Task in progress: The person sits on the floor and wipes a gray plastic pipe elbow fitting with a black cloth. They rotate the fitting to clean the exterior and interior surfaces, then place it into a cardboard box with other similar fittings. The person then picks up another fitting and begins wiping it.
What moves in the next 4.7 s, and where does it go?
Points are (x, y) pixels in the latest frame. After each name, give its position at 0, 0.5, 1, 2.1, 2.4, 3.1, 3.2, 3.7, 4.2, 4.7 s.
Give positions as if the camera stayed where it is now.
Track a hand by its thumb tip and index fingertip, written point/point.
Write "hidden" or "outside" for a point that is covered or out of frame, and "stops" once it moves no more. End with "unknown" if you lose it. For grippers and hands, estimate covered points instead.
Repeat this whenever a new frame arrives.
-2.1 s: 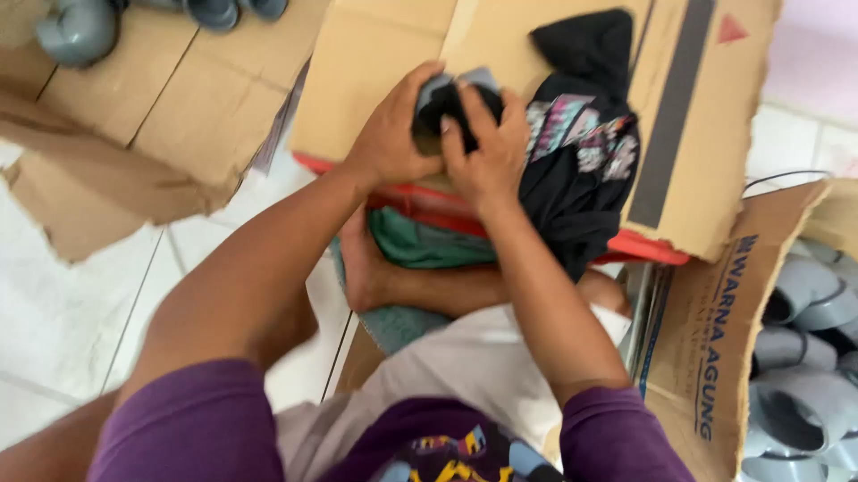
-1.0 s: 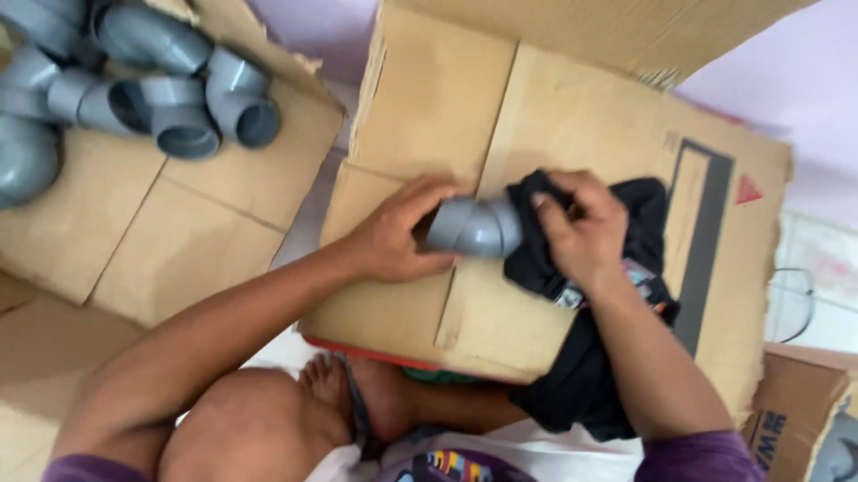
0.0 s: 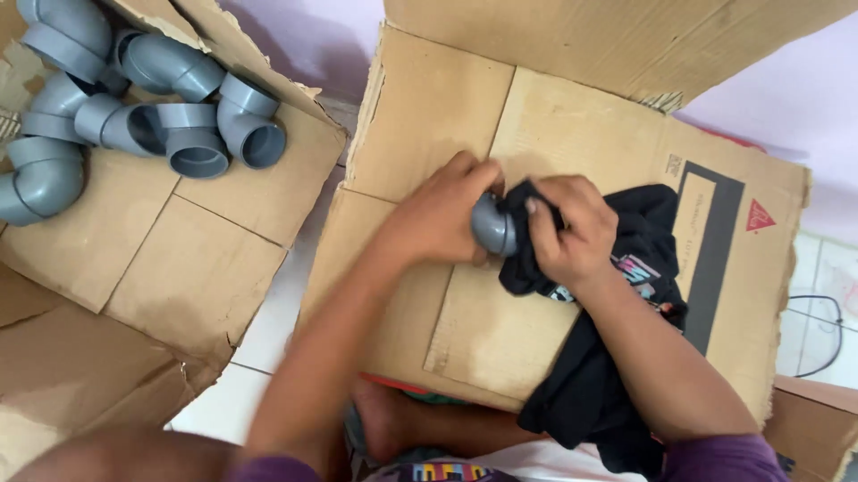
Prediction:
gray plastic pipe elbow: (492, 225) (484, 229) (484, 214) (502, 223) (505, 222) (492, 189) (493, 188) (481, 208) (484, 204) (497, 217)
black cloth with colorful print: (603, 305) (594, 300) (602, 305) (618, 325) (601, 301) (607, 303) (612, 303) (610, 305) (606, 306) (612, 301)
left hand: (484, 268)/(496, 195) (484, 261)/(495, 188) (476, 264)/(494, 194) (513, 265)/(514, 184) (509, 269)/(518, 177) (490, 237)/(510, 159) (488, 239)/(517, 160) (478, 250)/(505, 179) (490, 246)/(508, 162) (488, 253)/(518, 172)
right hand: (529, 195)/(530, 180) (512, 218)/(514, 193) (485, 255)/(487, 241) (529, 218)/(534, 201) (538, 202)/(531, 193) (500, 247)/(488, 216) (505, 236)/(492, 217) (495, 256)/(486, 244) (493, 254)/(489, 235) (521, 228)/(515, 201)

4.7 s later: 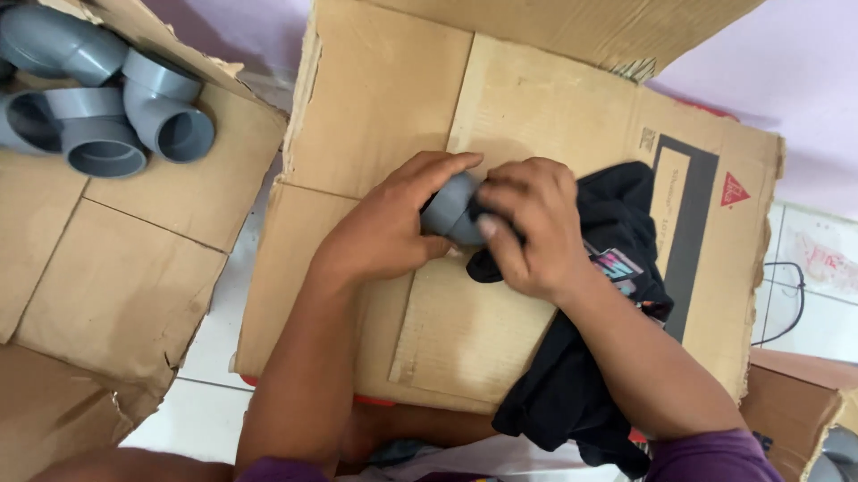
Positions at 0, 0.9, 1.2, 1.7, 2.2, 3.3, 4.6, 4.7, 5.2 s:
gray plastic pipe elbow: (457, 210) (450, 220) (461, 230) (463, 227) (462, 225) (462, 228) (458, 217) (439, 214) (444, 206)
black cloth with colorful print: (586, 301) (572, 292) (567, 290) (568, 295) (566, 296) (566, 296) (568, 296) (564, 293) (575, 293)
left hand: (449, 251)/(478, 157) (444, 257)/(472, 191) (435, 255)/(478, 195) (443, 254)/(472, 190) (433, 260)/(470, 185) (444, 273)/(466, 184) (446, 251)/(454, 184) (439, 243)/(441, 184) (432, 235)/(445, 178)
right hand: (483, 222)/(476, 193) (475, 251)/(474, 248) (495, 214)/(492, 212) (501, 202)/(492, 194) (496, 204)/(493, 192) (498, 200)/(492, 201) (496, 195)/(486, 179) (472, 235)/(467, 207) (485, 206)/(483, 176)

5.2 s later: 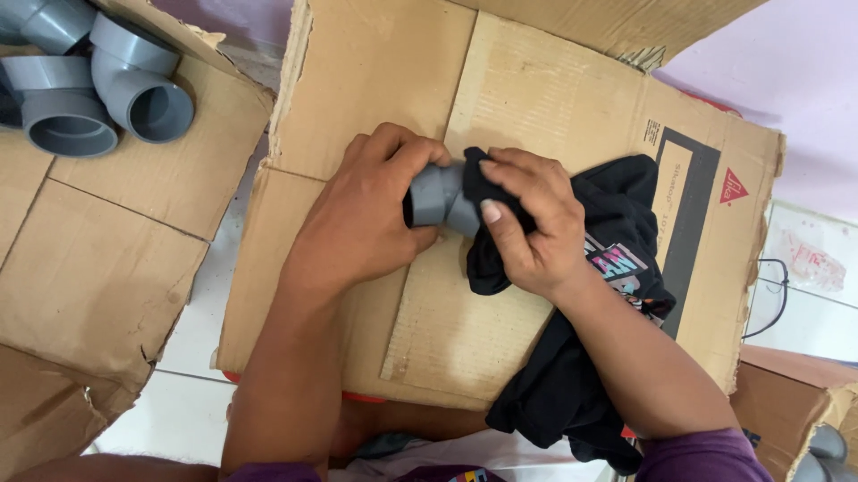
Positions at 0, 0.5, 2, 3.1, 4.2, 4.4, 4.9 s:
left hand: (431, 230)/(446, 170) (426, 227)/(454, 170) (466, 252)/(454, 144) (444, 226)/(454, 172) (440, 230)/(453, 183) (430, 235)/(453, 180) (433, 238)/(455, 181)
right hand: (488, 201)/(486, 169) (460, 254)/(445, 248) (484, 207)/(501, 175) (452, 239)/(460, 235) (478, 226)/(481, 216) (488, 211)/(496, 195) (470, 234)/(486, 206)

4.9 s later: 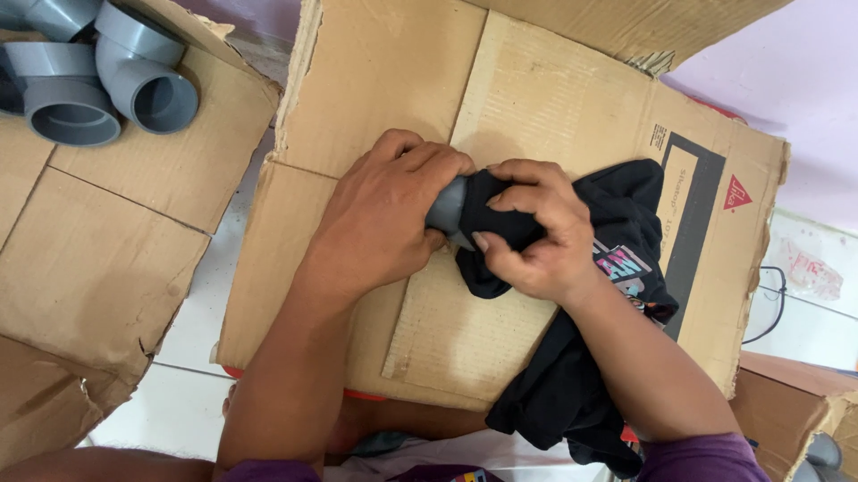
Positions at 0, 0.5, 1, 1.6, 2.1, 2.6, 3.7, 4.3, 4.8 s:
gray plastic pipe elbow: (449, 208) (455, 212) (448, 207) (449, 196) (453, 198) (469, 207) (455, 197) (442, 182) hidden
left hand: (439, 234)/(463, 177) (445, 231)/(462, 175) (445, 227)/(462, 173) (461, 247)/(466, 169) (432, 211)/(464, 168) (459, 235)/(477, 164) (452, 223)/(471, 170) (445, 225)/(468, 165) (470, 233)/(472, 172)
right hand: (477, 232)/(494, 204) (494, 221)/(495, 205) (470, 220)/(490, 192) (468, 230)/(471, 226) (477, 238)/(461, 226) (503, 191)/(501, 171) (468, 229)/(477, 211) (461, 236)/(464, 215) (471, 232)/(479, 219)

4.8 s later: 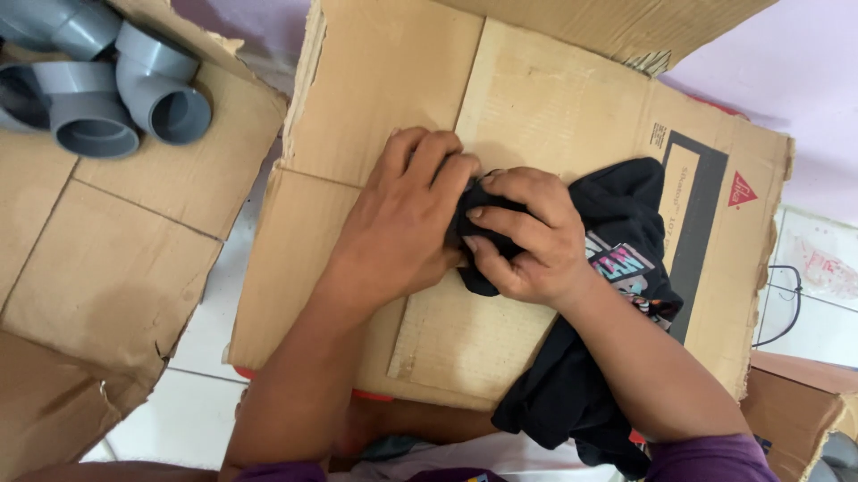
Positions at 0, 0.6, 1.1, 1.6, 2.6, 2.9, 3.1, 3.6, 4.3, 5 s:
gray plastic pipe elbow: hidden hidden (439, 174) (447, 175) (463, 202) (467, 195) (461, 204) (458, 205) (445, 216) (438, 213)
left hand: (471, 233)/(470, 173) (454, 242)/(457, 184) (438, 230)/(470, 155) (437, 212)/(470, 169) (474, 239)/(452, 229) (458, 226)/(452, 220) (468, 230)/(457, 225) (464, 231)/(459, 222) (456, 248)/(475, 188) (447, 243)/(451, 194)
right hand: (470, 231)/(477, 219) (470, 220)/(474, 201) (454, 256)/(452, 239) (472, 229)/(479, 200) (485, 240)/(483, 229) (480, 237)/(480, 214) (491, 209)/(482, 188) (481, 222)/(485, 185) (470, 246)/(465, 226) (462, 262)/(462, 248)

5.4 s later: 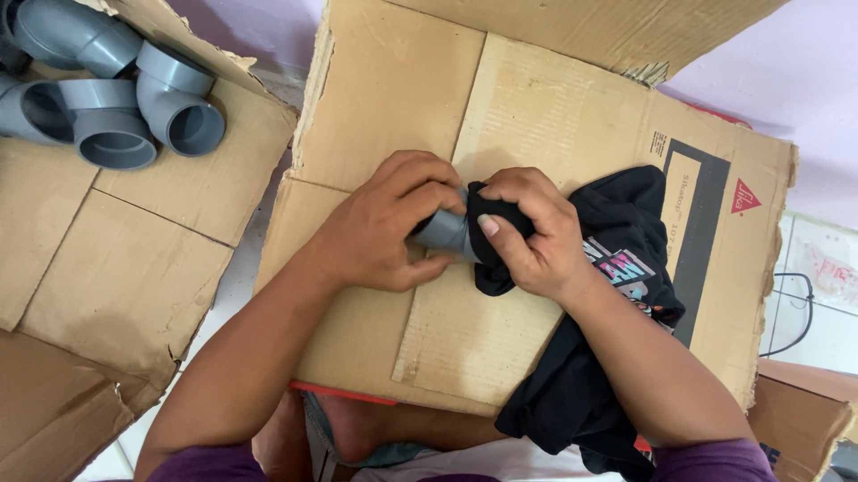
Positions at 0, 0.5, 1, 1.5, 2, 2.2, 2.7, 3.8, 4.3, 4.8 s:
gray plastic pipe elbow: (448, 228) (448, 217) (458, 192) (453, 202) (469, 186) (454, 207) (459, 192) (449, 218) stops
left hand: (454, 256)/(460, 212) (444, 258)/(467, 189) (460, 244)/(454, 160) (444, 244)/(462, 185) (447, 242)/(448, 167) (446, 250)/(464, 187) (447, 244)/(447, 166) (446, 263)/(463, 186) (449, 304)/(464, 182) (449, 263)/(459, 183)
right hand: (488, 217)/(483, 195) (478, 223)/(483, 212) (478, 233)/(465, 229) (474, 213)/(472, 194) (463, 248)/(464, 256) (473, 226)/(467, 207) (482, 221)/(485, 202) (471, 229)/(466, 206) (467, 235)/(479, 194) (457, 254)/(468, 245)

